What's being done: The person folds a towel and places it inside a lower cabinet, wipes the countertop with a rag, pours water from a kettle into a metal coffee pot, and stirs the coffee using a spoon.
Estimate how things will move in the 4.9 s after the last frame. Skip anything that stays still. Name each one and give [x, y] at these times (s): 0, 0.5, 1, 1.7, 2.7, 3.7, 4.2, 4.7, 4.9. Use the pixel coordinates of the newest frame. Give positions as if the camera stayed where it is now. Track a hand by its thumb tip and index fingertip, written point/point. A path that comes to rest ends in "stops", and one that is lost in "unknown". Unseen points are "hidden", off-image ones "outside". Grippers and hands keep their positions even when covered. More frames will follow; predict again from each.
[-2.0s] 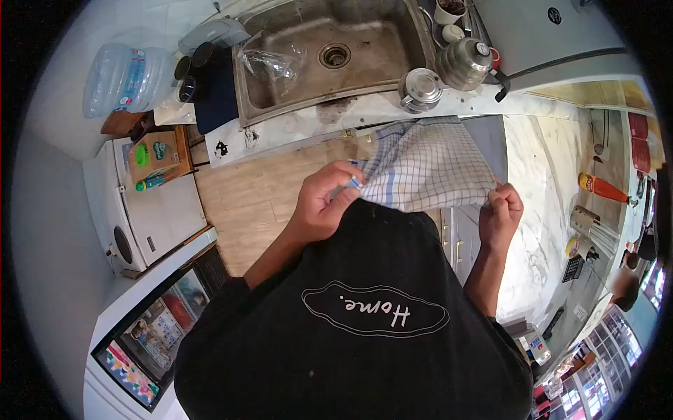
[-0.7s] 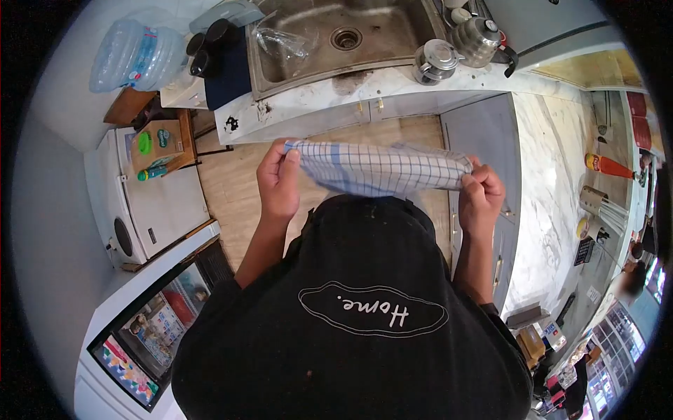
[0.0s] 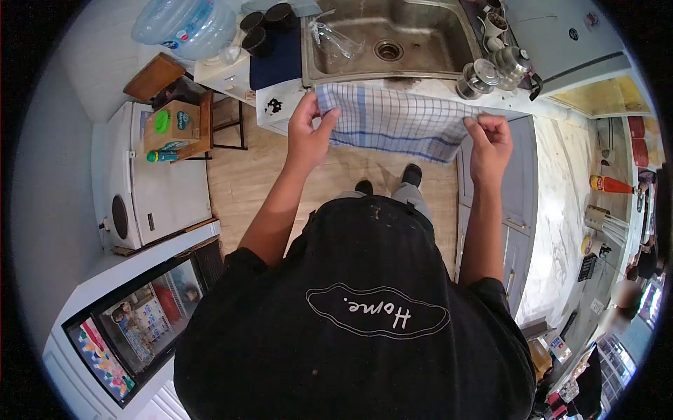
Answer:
blue and white checkered towel: [394, 122] [372, 86] [357, 76] [351, 69] [356, 102] [361, 94] [343, 60] [346, 80] [346, 82]
left hand: [337, 111]/[333, 97] [321, 80]/[315, 64] [303, 64]/[294, 53] [302, 62]/[285, 42] [318, 111]/[312, 94] [349, 107]/[348, 72] [324, 56]/[318, 46] [322, 109]/[324, 97] [322, 117]/[324, 106]
right hand: [469, 122]/[479, 120] [437, 82]/[442, 65] [422, 61]/[425, 45] [410, 58]/[408, 43] [387, 113]/[393, 111] [379, 91]/[377, 82] [367, 45]/[366, 32] [369, 99]/[367, 93] [371, 110]/[367, 104]

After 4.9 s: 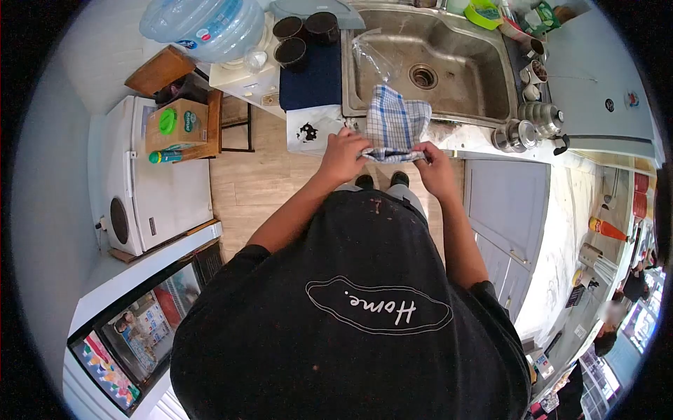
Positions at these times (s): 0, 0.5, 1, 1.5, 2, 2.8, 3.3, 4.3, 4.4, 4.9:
blue and white checkered towel: [395, 124] [396, 123] [397, 120] [383, 109] [379, 106] [407, 135] [412, 146] [408, 155] [410, 155] [414, 153]
left hand: [366, 158]/[370, 147] [369, 154]/[370, 141] [374, 144]/[370, 131] [372, 112]/[360, 96] [367, 118]/[365, 104] [385, 112]/[386, 120] [388, 137]/[382, 135] [382, 151]/[389, 139] [379, 149]/[381, 135] [388, 146]/[383, 119]
right hand: [417, 159]/[413, 152] [418, 152]/[416, 144] [416, 133]/[417, 121] [397, 117]/[405, 95] [392, 126]/[390, 111] [440, 144]/[435, 114] [440, 152]/[443, 129] [425, 163]/[420, 149] [425, 165]/[423, 147] [434, 159]/[431, 147]

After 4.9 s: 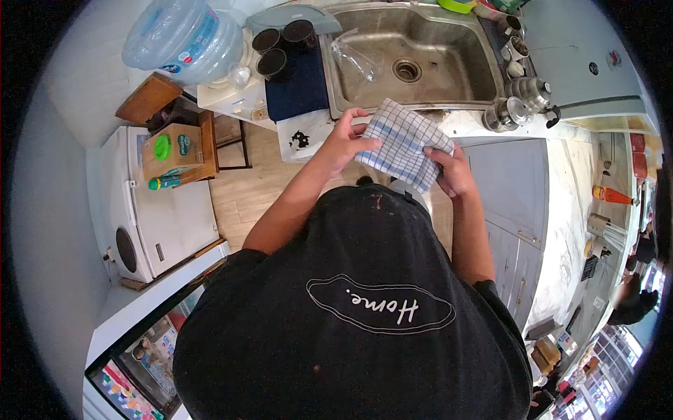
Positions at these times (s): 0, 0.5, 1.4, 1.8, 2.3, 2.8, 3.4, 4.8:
blue and white checkered towel: [406, 144] [390, 143] [376, 150] [366, 147] [368, 147] [380, 148] [389, 151] [401, 156]
left hand: [379, 140]/[371, 116] [364, 129]/[371, 120] [346, 137]/[356, 124] [342, 133]/[350, 119] [345, 133]/[354, 119] [351, 134]/[358, 118] [359, 136]/[365, 117] [386, 146]/[382, 120]
right hand: [426, 147]/[422, 136] [436, 145]/[433, 120] [429, 114]/[426, 117] [412, 133]/[404, 132] [403, 132]/[396, 124] [421, 131]/[409, 119] [434, 135]/[432, 117] [420, 156]/[412, 148]

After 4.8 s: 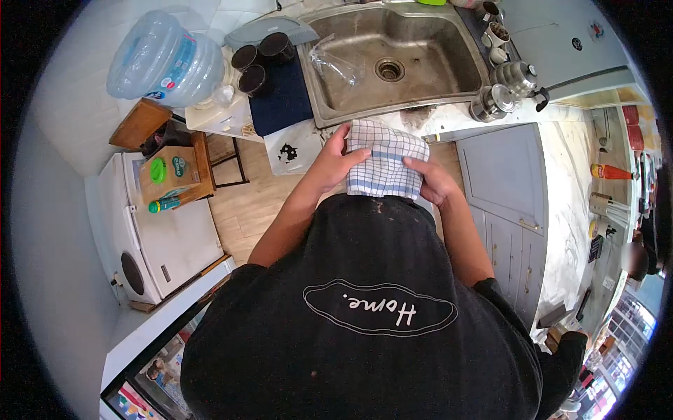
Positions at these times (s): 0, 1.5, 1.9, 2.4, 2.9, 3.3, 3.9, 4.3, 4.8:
blue and white checkered towel: [386, 160] [522, 180] [523, 178] [515, 165] [499, 157] [494, 151] [483, 144] [478, 144] [477, 139]
grey cabinet door with gold handle: [452, 135] [472, 136] [481, 138] [470, 149] [480, 151] [477, 149] [479, 141] stops
left hand: [369, 151]/[364, 125] [443, 145]/[428, 139] [446, 163]/[438, 151] [450, 181]/[440, 166] [449, 191]/[445, 178] [443, 189]/[438, 173] [441, 171]/[430, 154] [439, 174]/[427, 157] [447, 159]/[435, 154]
right hand: [405, 157]/[397, 149] [528, 182]/[522, 175] [528, 179]/[523, 171] [523, 164]/[513, 159] [507, 157]/[495, 151] [501, 151]/[493, 144] [485, 152]/[479, 150] [482, 150]/[474, 152] [478, 142]/[471, 145]

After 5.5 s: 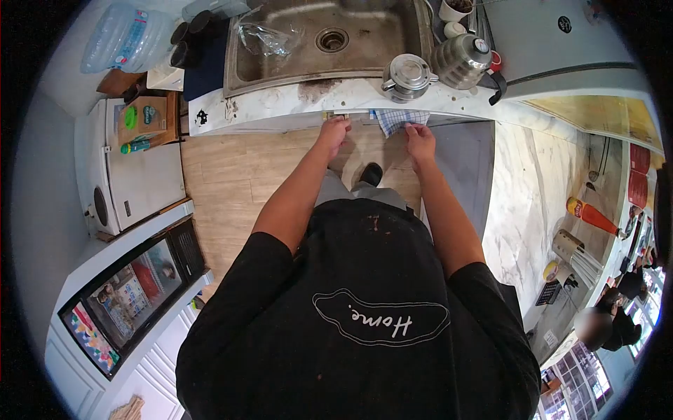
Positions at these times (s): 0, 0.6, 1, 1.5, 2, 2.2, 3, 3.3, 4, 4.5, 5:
round metal coffee filter lid: [409, 72] [409, 72] [409, 72] [409, 72] [411, 72] [411, 73] [458, 100] [442, 104] [428, 100] [429, 97] [432, 97]
left hand: [350, 119]/[350, 119] [349, 117]/[350, 117] [346, 122]/[346, 114] [325, 134]/[326, 121] [344, 106]/[348, 95] [351, 106]/[357, 97] [352, 103]/[357, 92] [361, 102]/[365, 90] [370, 106]/[367, 92] [375, 94]/[372, 80] [373, 86]/[368, 73]
right hand: [405, 125]/[408, 128] [401, 123]/[404, 119] [420, 127]/[419, 119] [451, 113]/[454, 101] [410, 93]/[411, 46] [406, 92]/[405, 43] [440, 107]/[464, 81] [437, 115]/[452, 91] [425, 112]/[435, 88] [430, 112]/[437, 86] [489, 80]/[497, 70]

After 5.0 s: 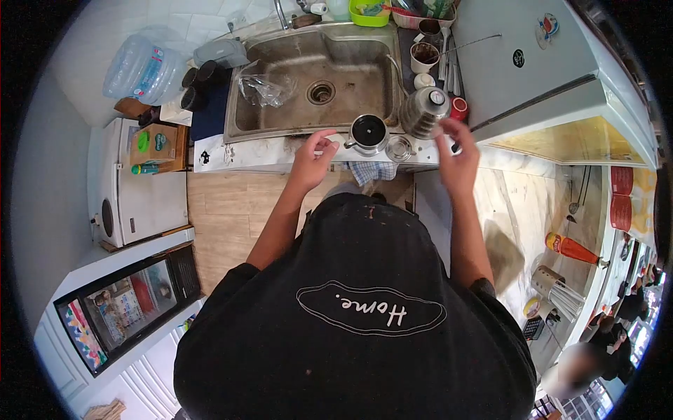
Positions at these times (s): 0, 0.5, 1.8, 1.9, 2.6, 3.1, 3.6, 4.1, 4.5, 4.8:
long thin metal spoon: [460, 46] [459, 49] [447, 140] [434, 142] [412, 142] [403, 142] [411, 138] [397, 137] [484, 102] [488, 62]
left hand: [337, 145]/[334, 133] [330, 139]/[328, 126] [350, 146]/[346, 137] [351, 146]/[347, 138] [351, 146]/[349, 143] [351, 148]/[349, 143] [350, 148]/[347, 143] [349, 148]/[347, 144] [339, 140]/[332, 127] [338, 125]/[333, 114]
right hand: [434, 133]/[444, 121] [458, 51]/[463, 61] [438, 130]/[430, 129] [423, 136]/[416, 134] [402, 142]/[400, 137] [393, 143]/[392, 136] [399, 140]/[398, 134] [387, 137]/[384, 136] [493, 98]/[477, 96] [496, 59]/[488, 61]

